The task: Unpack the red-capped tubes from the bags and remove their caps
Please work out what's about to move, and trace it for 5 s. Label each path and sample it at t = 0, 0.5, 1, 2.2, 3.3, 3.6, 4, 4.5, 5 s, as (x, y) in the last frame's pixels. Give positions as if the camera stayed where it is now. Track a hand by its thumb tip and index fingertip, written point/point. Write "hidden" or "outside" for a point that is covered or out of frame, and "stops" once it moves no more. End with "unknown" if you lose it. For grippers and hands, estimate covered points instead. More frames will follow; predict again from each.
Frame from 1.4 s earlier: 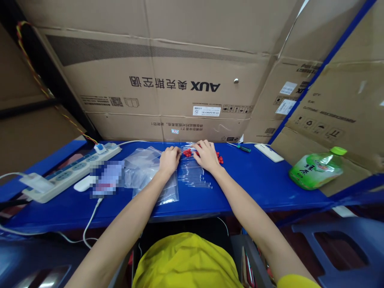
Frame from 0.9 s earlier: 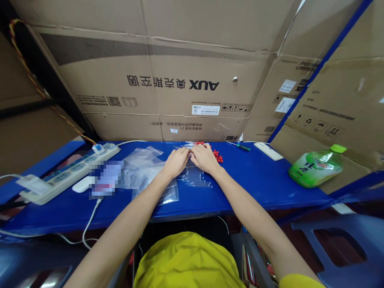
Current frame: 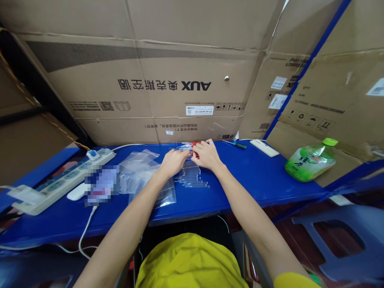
clear tube with red cap: (188, 153) (190, 153) (189, 162) hidden hidden hidden hidden hidden hidden
clear tube with red cap: hidden hidden hidden hidden (180, 154) (184, 153) (187, 153) (181, 151) (189, 163)
left hand: (188, 156)/(187, 158) (189, 154)/(188, 157) (191, 161)/(191, 163) (180, 158)/(181, 159) (181, 150)/(181, 153) (187, 153)/(186, 156) (188, 154)/(186, 159) (182, 152)/(180, 157) (191, 163)/(190, 164)
right hand: (193, 153)/(194, 154) (197, 151)/(198, 152) (214, 142)/(212, 141) (218, 145)/(216, 148) (191, 153)/(191, 152) (188, 155)/(189, 155) (192, 154)/(192, 155) (215, 143)/(213, 144) (215, 145)/(214, 147)

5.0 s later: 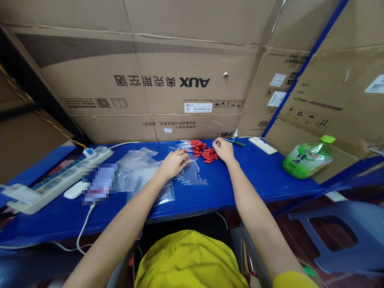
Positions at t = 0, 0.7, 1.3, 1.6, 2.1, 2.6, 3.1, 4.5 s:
clear tube with red cap: hidden hidden hidden hidden (180, 152) (183, 153) (185, 152) (186, 160)
left hand: (190, 160)/(188, 162) (182, 156)/(184, 158) (185, 160)/(185, 159) (184, 160)/(185, 161) (182, 149)/(182, 152) (185, 153)/(184, 157) (184, 153)/(183, 159) (186, 161)/(185, 162)
right hand: (214, 143)/(213, 145) (213, 141)/(212, 145) (208, 142)/(207, 147) (205, 142)/(204, 146) (188, 152)/(188, 149) (186, 153)/(188, 153) (191, 153)/(190, 154) (214, 144)/(212, 145)

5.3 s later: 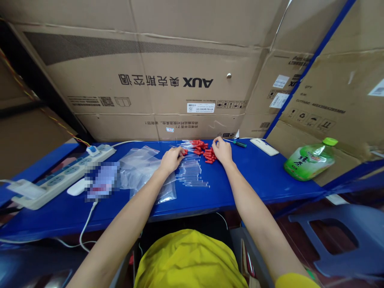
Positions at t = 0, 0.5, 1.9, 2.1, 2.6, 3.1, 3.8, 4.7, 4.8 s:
clear tube with red cap: (181, 151) (183, 151) (186, 149) (188, 150) (189, 152) (184, 148) (191, 160) hidden hidden
left hand: (182, 156)/(184, 155) (184, 156)/(185, 156) (187, 150)/(189, 150) (186, 151)/(186, 154) (187, 154)/(187, 158) (182, 151)/(181, 155) (192, 161)/(191, 162) (178, 154)/(181, 150) (179, 154)/(181, 150)
right hand: (214, 143)/(213, 144) (213, 143)/(212, 144) (189, 151)/(189, 147) (191, 150)/(191, 149) (194, 151)/(194, 152) (214, 142)/(212, 145) (213, 144)/(212, 144) (215, 142)/(214, 146) (215, 141)/(215, 146)

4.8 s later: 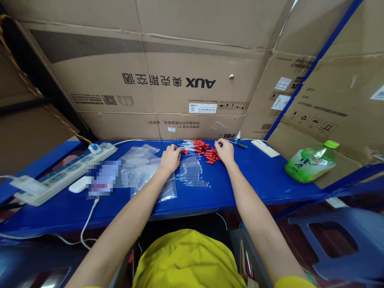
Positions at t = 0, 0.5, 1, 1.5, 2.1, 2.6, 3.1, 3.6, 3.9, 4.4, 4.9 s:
clear tube with red cap: hidden hidden (188, 147) (190, 149) (191, 152) (193, 151) (194, 151) (194, 149) (183, 147) (189, 159) hidden
left hand: (179, 154)/(182, 150) (182, 153)/(183, 153) (190, 150)/(192, 148) (190, 152)/(188, 155) (189, 154)/(187, 157) (191, 154)/(189, 156) (194, 153)/(192, 155) (193, 153)/(191, 155) (183, 150)/(182, 154) (190, 160)/(188, 162) (181, 152)/(185, 152)
right hand: (216, 142)/(216, 147) (216, 142)/(217, 148) (201, 143)/(200, 144) (194, 149)/(194, 149) (194, 152)/(193, 152) (196, 151)/(197, 151) (199, 150)/(200, 150) (205, 147)/(205, 147) (232, 139)/(230, 138) (219, 145)/(218, 146) (218, 145)/(218, 152)

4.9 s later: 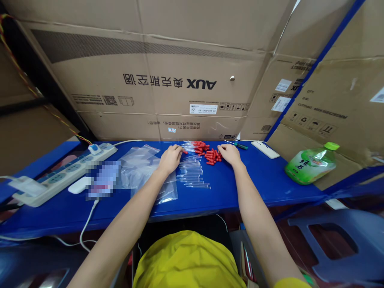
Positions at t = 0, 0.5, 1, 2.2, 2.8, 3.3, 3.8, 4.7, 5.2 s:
clear tube with red cap: (181, 151) (182, 153) (182, 150) (192, 153) (196, 149) (199, 139) (191, 157) hidden hidden
left hand: (182, 153)/(186, 153) (185, 157)/(184, 159) (185, 149)/(183, 152) (189, 155)/(189, 157) (193, 154)/(193, 155) (199, 141)/(198, 148) (190, 157)/(191, 159) (182, 153)/(184, 152) (185, 152)/(187, 152)
right hand: (219, 146)/(219, 153) (219, 144)/(218, 151) (215, 143)/(213, 148) (195, 153)/(197, 155) (201, 150)/(202, 151) (230, 139)/(227, 141) (219, 146)/(219, 148) (219, 143)/(218, 146) (215, 143)/(214, 146)

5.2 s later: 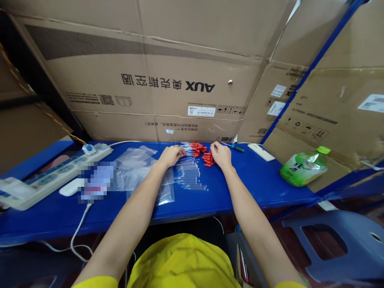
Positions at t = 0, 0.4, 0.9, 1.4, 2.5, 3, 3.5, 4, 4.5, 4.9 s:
clear tube with red cap: (184, 151) (190, 148) (190, 152) (193, 151) (190, 160) hidden hidden hidden hidden hidden
left hand: (182, 154)/(184, 154) (192, 149)/(194, 145) (191, 160)/(192, 156) (193, 153)/(190, 156) (190, 160)/(189, 160) (190, 154)/(188, 157) (189, 149)/(189, 148) (191, 151)/(193, 152) (191, 153)/(192, 155) (194, 153)/(194, 155)
right hand: (212, 145)/(211, 148) (195, 151)/(193, 145) (193, 154)/(193, 153) (195, 153)/(197, 152) (213, 148)/(213, 150) (205, 147)/(203, 144) (202, 147)/(200, 145) (195, 151)/(194, 147) (196, 153)/(196, 151) (198, 152)/(200, 150)

